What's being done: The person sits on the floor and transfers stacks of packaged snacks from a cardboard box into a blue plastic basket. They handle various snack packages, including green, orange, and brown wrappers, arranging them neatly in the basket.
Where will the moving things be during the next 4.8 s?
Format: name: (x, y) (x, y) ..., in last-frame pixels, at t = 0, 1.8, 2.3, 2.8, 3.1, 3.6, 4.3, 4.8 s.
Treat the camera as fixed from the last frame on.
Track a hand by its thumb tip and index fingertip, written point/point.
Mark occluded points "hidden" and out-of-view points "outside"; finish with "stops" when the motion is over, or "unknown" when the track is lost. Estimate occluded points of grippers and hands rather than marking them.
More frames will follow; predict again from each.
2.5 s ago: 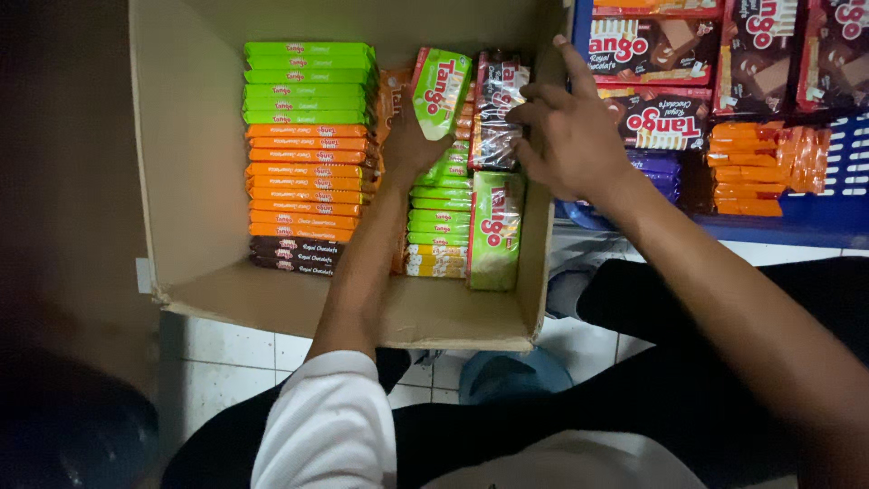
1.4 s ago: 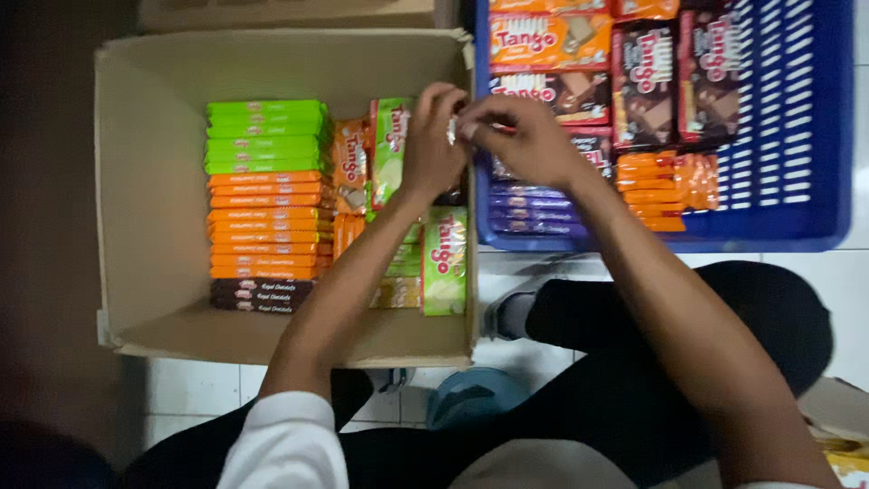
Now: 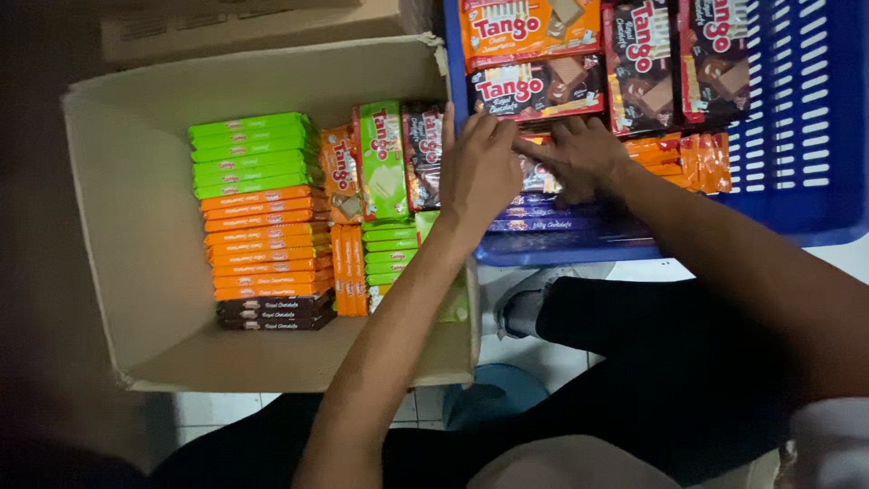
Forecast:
brown Tango chocolate wafer packs: (540, 160) (371, 280) (390, 279) (400, 274) (398, 272) stops
brown Tango chocolate wafer packs: (538, 87) (538, 87) (538, 87) (538, 87) (538, 87) (538, 87) (530, 94) (533, 112)
left hand: (513, 157)/(511, 142) (367, 265)/(351, 234) (393, 247)/(368, 231) (396, 240)/(383, 241) (399, 241)/(371, 233) (508, 152)/(503, 133) (497, 166)/(500, 136) (498, 166)/(499, 141)

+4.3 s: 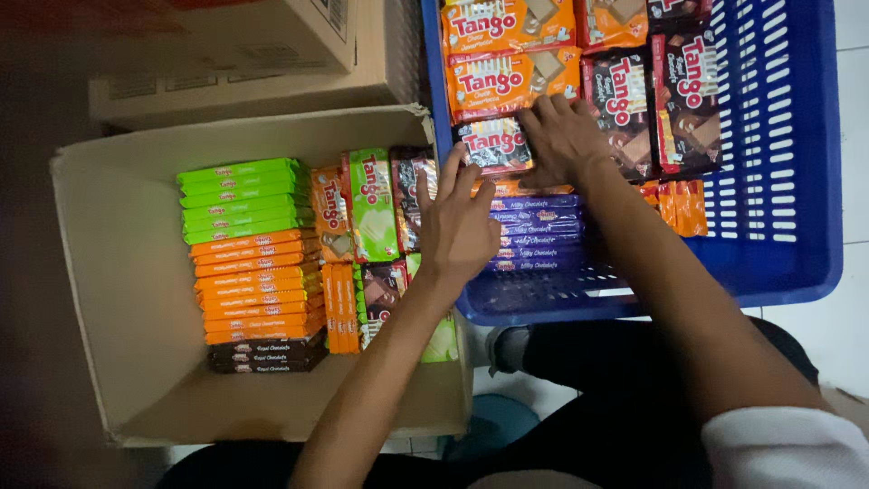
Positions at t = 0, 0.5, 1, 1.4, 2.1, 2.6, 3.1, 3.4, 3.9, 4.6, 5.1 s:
brown Tango chocolate wafer packs: (519, 144) (522, 161) (536, 202) (576, 158) (299, 262) (332, 208) (329, 203) (327, 205) stops
orange Tango wafer packs: (516, 82) (516, 82) (516, 82) (516, 82) (516, 82) (516, 82) (516, 82) (516, 82) (516, 82) (512, 86) (510, 103)
left hand: (489, 220)/(491, 191) (489, 219)/(490, 195) (496, 211)/(498, 189) (495, 199)/(487, 177) (298, 254)/(301, 228) (319, 194)/(315, 191) (355, 202)/(319, 186) (364, 201)/(333, 178) (377, 161)/(369, 176) (512, 201)/(503, 173) (509, 201)/(497, 176)
right hand: (523, 185)/(522, 114) (508, 203)/(524, 138) (508, 217)/(515, 183) (577, 171)/(565, 136) (369, 265)/(380, 182) (411, 255)/(411, 209) (414, 256)/(417, 215) (420, 258)/(417, 226) (449, 218)/(449, 219) (532, 128)/(535, 66) (514, 125)/(515, 76)

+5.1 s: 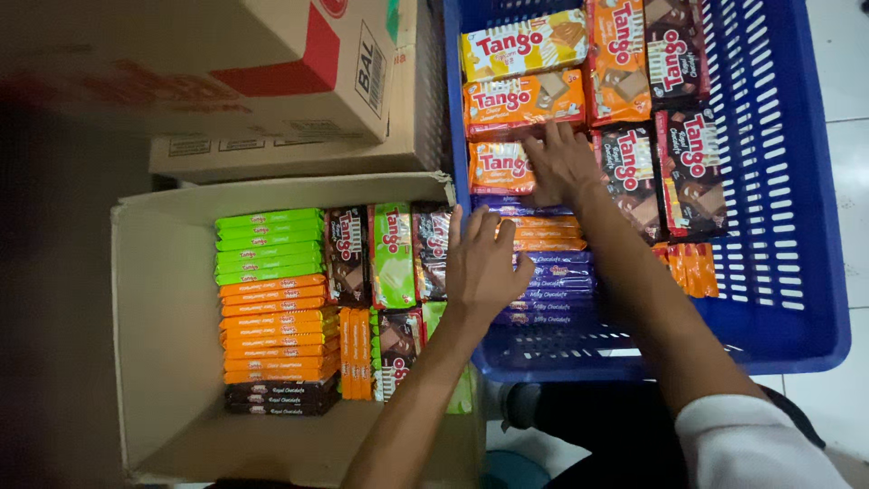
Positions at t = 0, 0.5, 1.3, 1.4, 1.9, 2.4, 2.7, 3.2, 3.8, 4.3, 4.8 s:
orange Tango wafer packs: (523, 166) (553, 156) (374, 313) (328, 316) (355, 333) (360, 348) (365, 352) (351, 359) stops
left hand: (521, 257)/(511, 233) (514, 244)/(507, 225) (356, 316)/(296, 265) (319, 327)/(269, 278) (343, 340)/(337, 303) (381, 326)/(358, 286) (381, 327)/(356, 306) (375, 308)/(373, 302) (525, 279)/(523, 255) (523, 294)/(516, 263) (533, 296)/(518, 260)
right hand: (526, 185)/(527, 142) (543, 197)/(539, 120) (402, 402)/(408, 329) (408, 385)/(400, 318) (412, 345)/(406, 272) (414, 339)/(398, 273) (418, 337)/(396, 277) (441, 319)/(432, 268) (595, 242)/(598, 216) (563, 186)/(561, 148) (531, 149)/(533, 81)

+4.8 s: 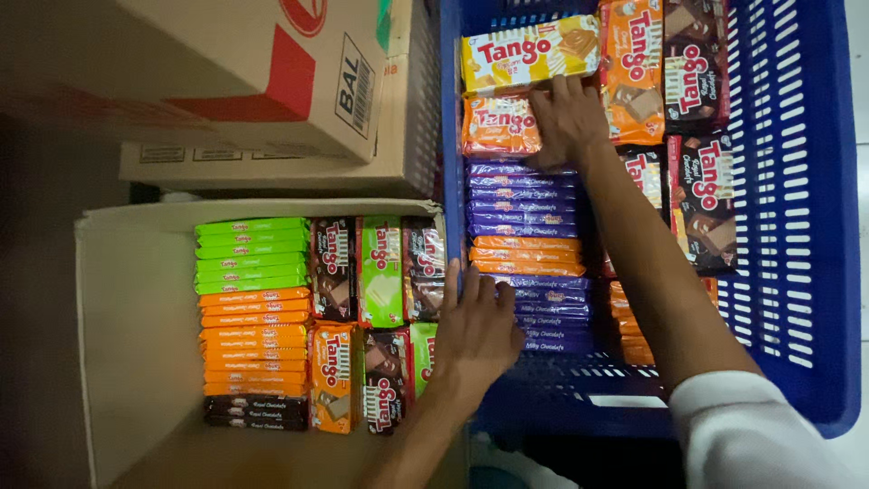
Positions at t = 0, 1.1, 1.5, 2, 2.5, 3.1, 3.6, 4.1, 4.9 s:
orange Tango wafer packs: (523, 125) (398, 443) (329, 415) (205, 295) (202, 268) (180, 284) (188, 285) stops
yellow Tango wafer pack: (530, 53) (530, 53) (530, 53) (530, 53) (530, 53) (530, 53) (530, 53) (525, 59) (582, 129)
left hand: (518, 329)/(504, 290) (446, 256)/(441, 231) (332, 438)/(322, 348) (203, 315)/(194, 300) (200, 286)/(182, 274) (257, 265)/(221, 242) (492, 238)/(494, 214) (496, 244)/(494, 206) (473, 239)/(454, 203)
right hand: (527, 162)/(532, 89) (456, 434)/(466, 361) (384, 403)/(314, 401) (397, 388)/(378, 348) (402, 375)/(396, 337) (386, 367)/(388, 342) (511, 225)/(519, 205) (515, 102)/(512, 39) (580, 155)/(554, 63)

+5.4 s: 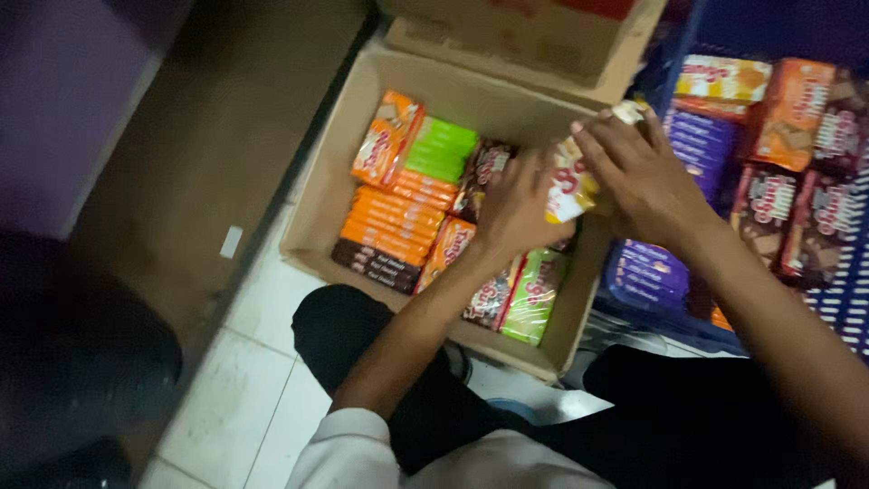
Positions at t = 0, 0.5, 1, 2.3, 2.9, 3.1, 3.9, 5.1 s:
yellow Tango wafer pack: (587, 163) (439, 155) (430, 156) (422, 167) (422, 167) (422, 167) (422, 167) hidden
yellow Tango wafer pack: (722, 79) (722, 79) (722, 79) (719, 80) (763, 68) (786, 84) (485, 193) (419, 168)
left hand: (573, 223)/(552, 149) (451, 188)/(423, 155) (445, 179)/(431, 154) (671, 177)/(678, 145) (661, 181)/(664, 150) (652, 164)/(659, 143) (473, 177)/(472, 164) (535, 164)/(542, 138)
right hand: (606, 228)/(580, 137) (577, 245)/(596, 219) (574, 246)/(598, 228) (681, 113)/(688, 65) (729, 100)/(733, 61) (750, 130)/(736, 87) (542, 264)/(515, 235) (587, 246)/(594, 217)

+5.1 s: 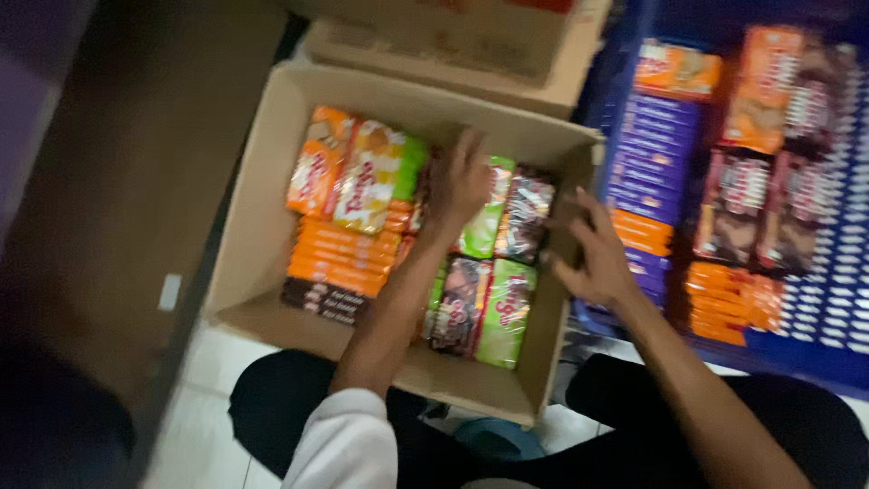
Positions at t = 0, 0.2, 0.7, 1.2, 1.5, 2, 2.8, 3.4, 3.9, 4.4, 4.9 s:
orange Tango wafer pack: (676, 69) (676, 69) (676, 69) (687, 45) (763, 19) (735, 189) (358, 191) (361, 172) (360, 168) (357, 177) (357, 177)
left hand: (488, 164)/(491, 137) (618, 168)/(628, 139) (625, 182)/(631, 150) (632, 177)/(637, 144) (629, 171)/(632, 142) (641, 218)/(614, 150) (394, 214)/(347, 173) (385, 201)/(352, 174) (394, 202)/(365, 167) (638, 253)/(638, 222) (614, 256)/(620, 242)
right hand: (553, 253)/(557, 220) (624, 191)/(631, 175) (641, 113)/(647, 79) (640, 93)/(657, 36) (702, 56)/(702, 3) (692, 179)/(646, 127) (543, 271)/(542, 211) (554, 276)/(549, 221) (542, 268)/(541, 223) (704, 234)/(708, 198) (707, 267)/(707, 234)

